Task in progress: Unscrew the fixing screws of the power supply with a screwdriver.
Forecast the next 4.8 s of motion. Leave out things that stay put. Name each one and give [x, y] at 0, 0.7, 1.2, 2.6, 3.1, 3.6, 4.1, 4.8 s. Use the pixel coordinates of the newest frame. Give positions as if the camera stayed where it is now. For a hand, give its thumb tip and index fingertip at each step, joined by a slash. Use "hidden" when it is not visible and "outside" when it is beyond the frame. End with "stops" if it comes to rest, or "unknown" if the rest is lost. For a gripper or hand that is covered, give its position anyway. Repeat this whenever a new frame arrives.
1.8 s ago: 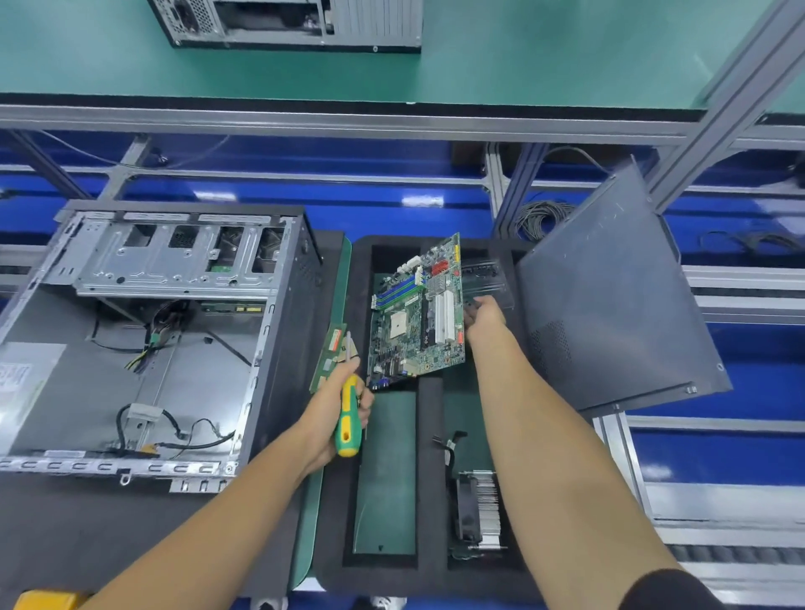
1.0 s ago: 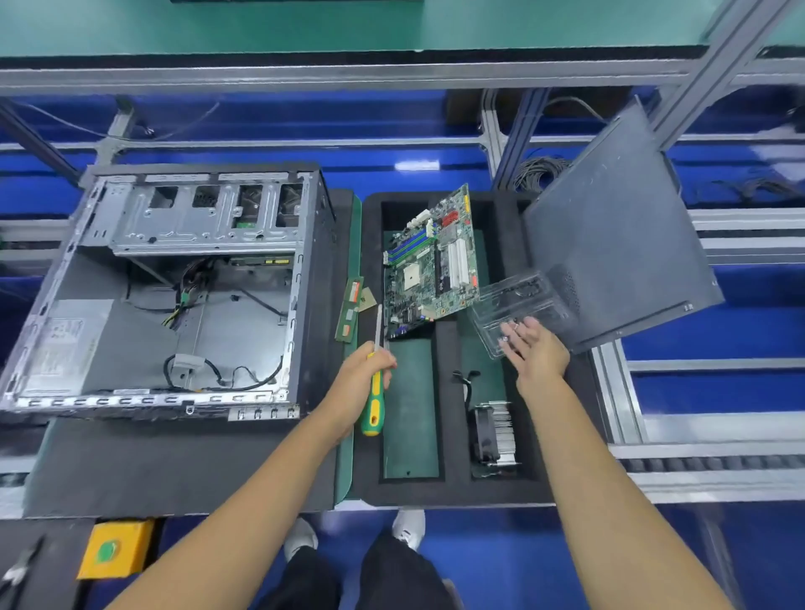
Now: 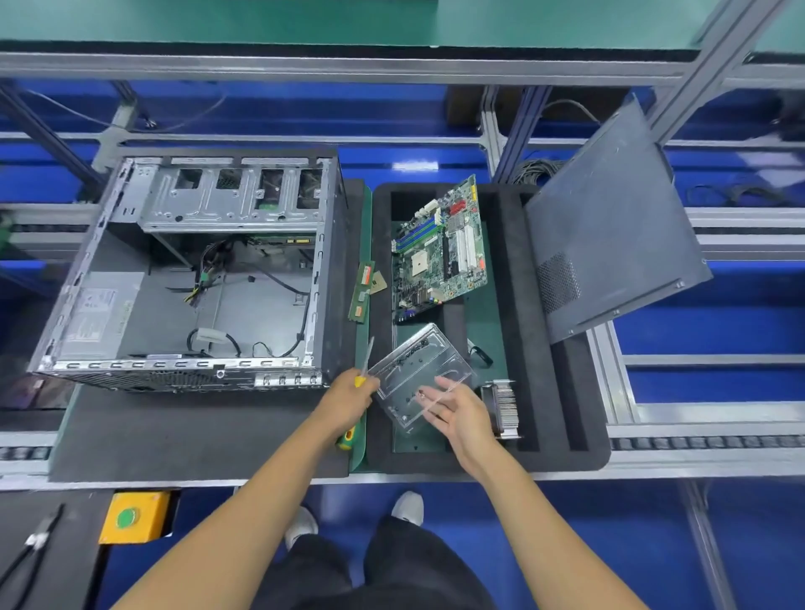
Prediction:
green and yellow screwdriver: [357, 392] [364, 394] [371, 384] [388, 366] [434, 349] [451, 351] [442, 346] [171, 305]
clear plastic parts box: [421, 376] [424, 395] [420, 395] [413, 390] stops
left hand: [374, 381]/[371, 392] [381, 388]/[370, 399] [384, 378]/[374, 392] [401, 343]/[400, 357] [405, 327]/[412, 351] [412, 367]/[426, 367] [417, 353]/[423, 345] [177, 294]/[186, 299]
right hand: [445, 397]/[434, 383] [467, 378]/[467, 361] [460, 381]/[463, 386] [422, 371]/[430, 364] [455, 370]/[449, 361] [470, 370]/[466, 361] [463, 367]/[459, 360] [221, 316]/[227, 297]

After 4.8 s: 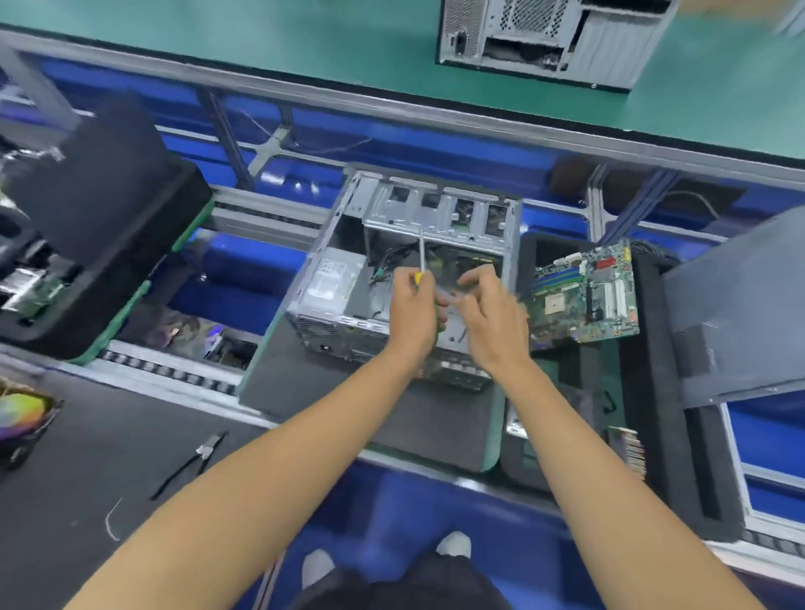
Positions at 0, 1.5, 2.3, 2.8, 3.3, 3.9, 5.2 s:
green and yellow screwdriver: [419, 282] [309, 372] [310, 374] [317, 388] [317, 385] [311, 382] [316, 391]
left hand: [427, 274]/[430, 280] [315, 364]/[325, 341] [316, 364]/[325, 338] [322, 363]/[337, 347] [321, 358]/[340, 356] [319, 384]/[311, 364] [318, 369]/[335, 391]
right hand: [468, 297]/[466, 285] [357, 333]/[330, 282] stops

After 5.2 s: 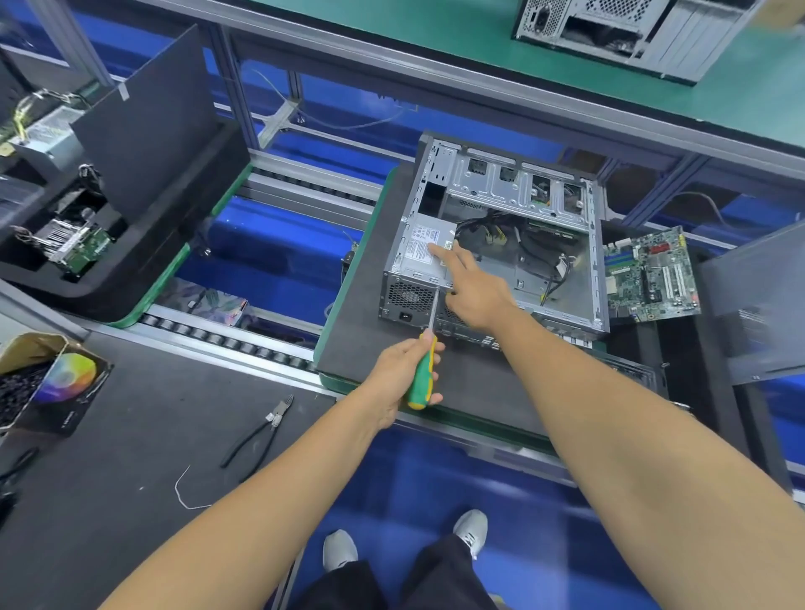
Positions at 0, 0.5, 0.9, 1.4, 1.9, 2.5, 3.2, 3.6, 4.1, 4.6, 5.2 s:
left hand: [433, 329]/[444, 353] [422, 331]/[433, 351] [432, 345]/[415, 346] [429, 339]/[414, 348] [434, 342]/[411, 340] [415, 329]/[413, 339] [454, 336]/[426, 328] [442, 306]/[433, 310] [444, 288]/[444, 300] [440, 293]/[441, 301] [438, 300]/[444, 303]

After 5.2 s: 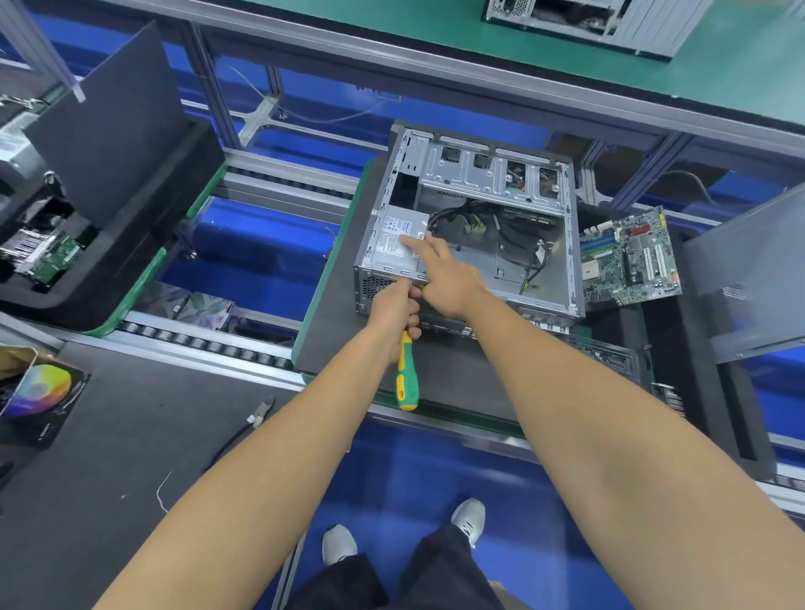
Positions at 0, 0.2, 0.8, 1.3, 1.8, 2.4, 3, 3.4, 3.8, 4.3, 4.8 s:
green and yellow screwdriver: [406, 350] [381, 363] [367, 354] [354, 346] [354, 340] [358, 338] [356, 332] [353, 332] [357, 332] [361, 342] [364, 337]
left hand: [411, 293]/[416, 296] [401, 308]/[405, 315] [376, 324]/[362, 322] [371, 279]/[365, 291] [373, 276]/[368, 287] [375, 272]/[380, 285] [377, 271]/[383, 288] [372, 293]/[373, 302] [368, 298]/[379, 298] [382, 318]/[367, 299] [386, 324]/[372, 297]
right hand: [427, 290]/[402, 240] [435, 292]/[402, 239] [435, 293]/[403, 239] [433, 292]/[402, 238] [434, 291]/[400, 237] [423, 288]/[409, 235] [350, 341]/[329, 359] [353, 333]/[324, 345] [355, 355]/[330, 363] [360, 358]/[344, 362] [352, 363]/[351, 365]

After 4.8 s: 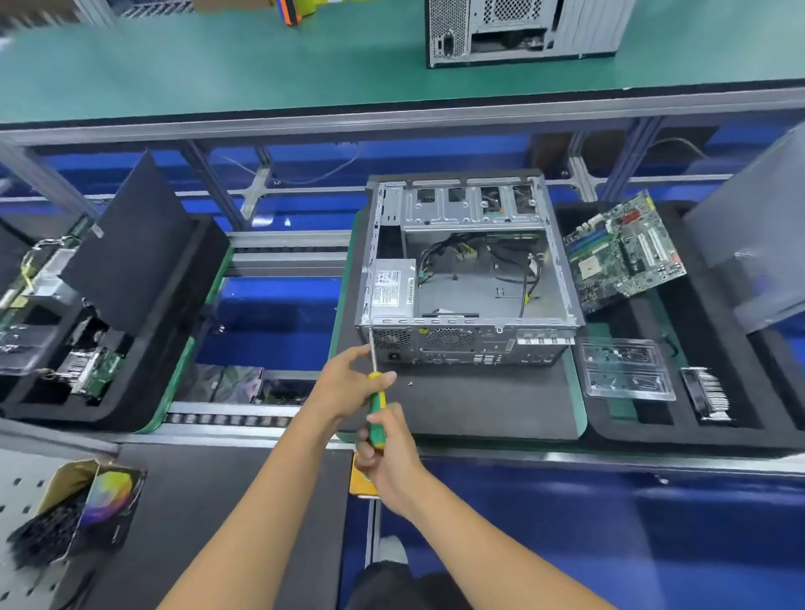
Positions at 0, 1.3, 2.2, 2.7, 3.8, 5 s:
green and yellow screwdriver: [376, 391] [367, 392] [364, 394] [364, 394] [364, 394] [378, 411]
left hand: [395, 374]/[377, 350] [385, 367]/[373, 364] [378, 356]/[373, 357] [370, 362]/[365, 346] [381, 350]/[374, 346] [368, 350]/[372, 355]
right hand: [369, 419]/[370, 421] [361, 397]/[343, 399] [358, 398]/[348, 408] [365, 405]/[334, 412] [356, 413]/[342, 423] [378, 419]/[360, 430]

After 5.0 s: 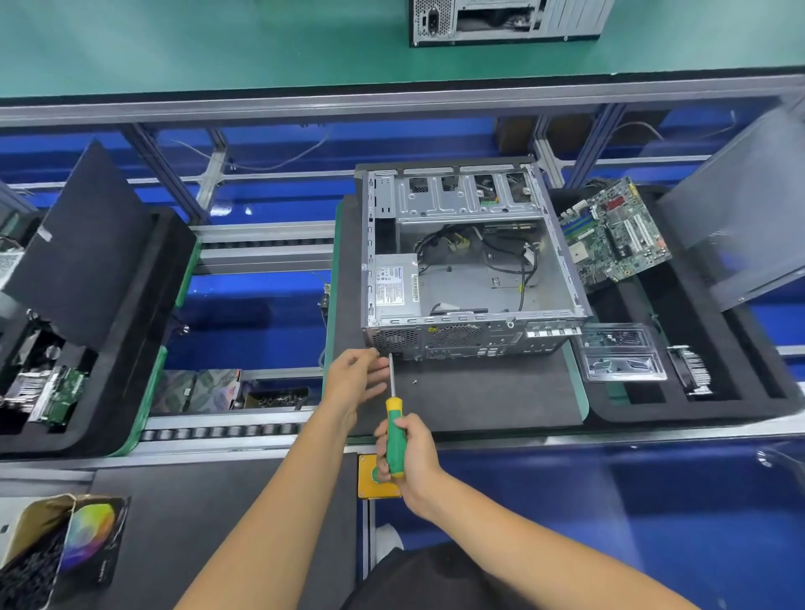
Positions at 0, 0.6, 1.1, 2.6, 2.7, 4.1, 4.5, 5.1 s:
green and yellow screwdriver: [394, 416] [410, 431] [381, 413] [370, 409] [372, 410] [369, 416] [377, 407] [378, 406]
left hand: [374, 352]/[376, 356] [380, 365]/[391, 384] [377, 398]/[386, 397] [374, 389]/[375, 381] [384, 390]/[375, 384] [378, 389]/[379, 412] [387, 396]/[368, 415] [392, 402]/[369, 411]
right hand: [394, 425]/[378, 439] [407, 442]/[394, 449] [377, 434]/[382, 422] [426, 323]/[434, 312] [428, 324]/[435, 312] [435, 325]/[424, 309] [436, 326]/[422, 314] [431, 328]/[416, 309]

